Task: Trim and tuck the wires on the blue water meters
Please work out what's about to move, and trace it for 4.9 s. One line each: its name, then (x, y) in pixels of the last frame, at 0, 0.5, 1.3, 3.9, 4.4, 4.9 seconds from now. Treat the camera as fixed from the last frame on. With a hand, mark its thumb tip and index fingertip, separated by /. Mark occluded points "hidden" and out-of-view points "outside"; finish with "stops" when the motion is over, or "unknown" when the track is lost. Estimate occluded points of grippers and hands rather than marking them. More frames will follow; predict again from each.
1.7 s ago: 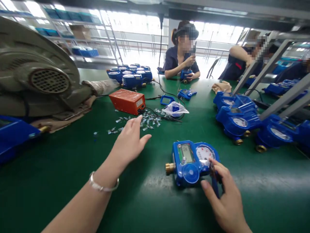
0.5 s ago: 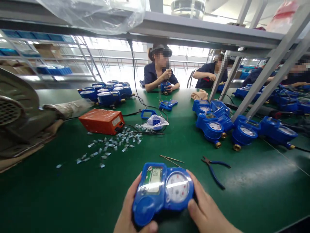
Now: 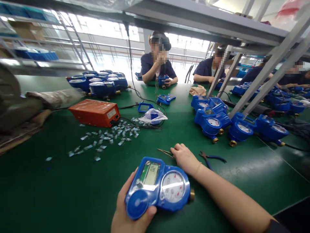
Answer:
long metal tweezers: (167, 153) (210, 170) (192, 192) hidden hidden (191, 177)
right hand: (175, 154)/(171, 153) (198, 174)/(198, 175) (186, 194)/(180, 198) unknown

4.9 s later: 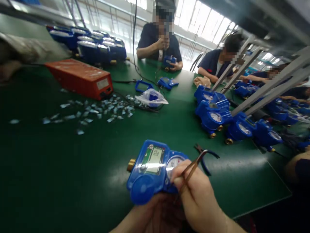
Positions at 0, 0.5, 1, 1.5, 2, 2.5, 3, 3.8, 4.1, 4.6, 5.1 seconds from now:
blue water meter: (158, 170) (162, 173) (162, 173) (163, 174) (170, 167) stops
long metal tweezers: (190, 173) (201, 166) (222, 183) (218, 196) (230, 190) (205, 214) (203, 231) (202, 222) outside (196, 200) (207, 218)
left hand: (172, 193)/(180, 201) (175, 205)/(184, 212) (150, 222)/(157, 225) (136, 192)/(148, 202) (163, 199)/(174, 203) (158, 193)/(176, 198) (159, 192)/(175, 197) (160, 191)/(175, 199) (161, 194)/(175, 205) (160, 189)/(176, 194) (161, 191)/(176, 196)
right hand: (177, 181)/(171, 183) (185, 175)/(180, 179) (201, 184)/(194, 188) (199, 192)/(194, 195) (213, 186)/(208, 185) (185, 207)/(180, 205) (183, 213)/(177, 207) (183, 212)/(178, 206) (178, 216)/(174, 209) (183, 198)/(181, 205) (186, 210)/(180, 207)

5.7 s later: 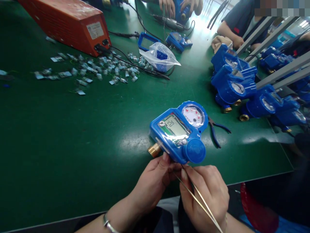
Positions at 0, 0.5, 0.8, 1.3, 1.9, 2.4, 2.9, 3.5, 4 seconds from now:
long metal tweezers: (201, 201) (201, 166) (202, 161) (211, 177) (205, 169) (214, 182) (212, 180) (208, 167) (218, 177)
left hand: (169, 154)/(181, 161) (169, 151)/(185, 159) stops
right hand: (184, 175)/(182, 169) (189, 165)/(184, 168) (189, 161)/(186, 164) (191, 167)/(185, 163) (191, 166)/(186, 167) (191, 170)/(187, 165) (192, 168)/(186, 164) (191, 163)/(187, 167) (195, 168)/(189, 165)

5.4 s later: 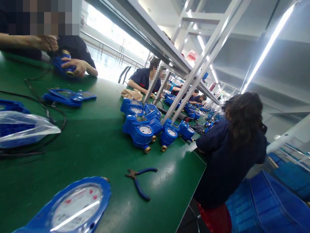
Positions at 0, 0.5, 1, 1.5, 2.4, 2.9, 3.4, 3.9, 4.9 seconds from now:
long metal tweezers: hidden hidden outside outside outside (130, 202) (101, 180) outside outside

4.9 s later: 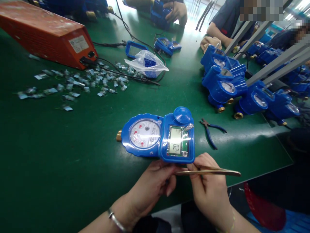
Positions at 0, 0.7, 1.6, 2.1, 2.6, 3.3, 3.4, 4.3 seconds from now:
long metal tweezers: (208, 172) (202, 158) (217, 184) (215, 178) (187, 155) (176, 155) (177, 154) (179, 140)
left hand: (179, 164)/(186, 170) (182, 165)/(185, 166) (181, 166)/(186, 166) (159, 165)/(165, 170) (149, 166)/(159, 167) (152, 167)/(159, 173) (152, 168)/(159, 175) (154, 167)/(161, 169)
right hand: (191, 168)/(187, 174) (190, 158)/(185, 163) (195, 179)/(187, 176) (173, 170)/(164, 173) (162, 156)/(155, 160) (160, 158)/(153, 166) (160, 159)/(151, 166) (162, 151)/(155, 157)

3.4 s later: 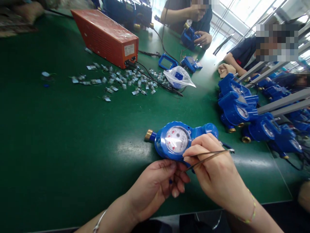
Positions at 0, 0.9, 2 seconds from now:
long metal tweezers: (209, 156) (212, 145) (213, 156)
left hand: (179, 165)/(186, 172) (182, 164)/(190, 167) (178, 163)/(185, 164)
right hand: (192, 158)/(185, 162) (195, 151)/(188, 155) (192, 154)/(188, 157)

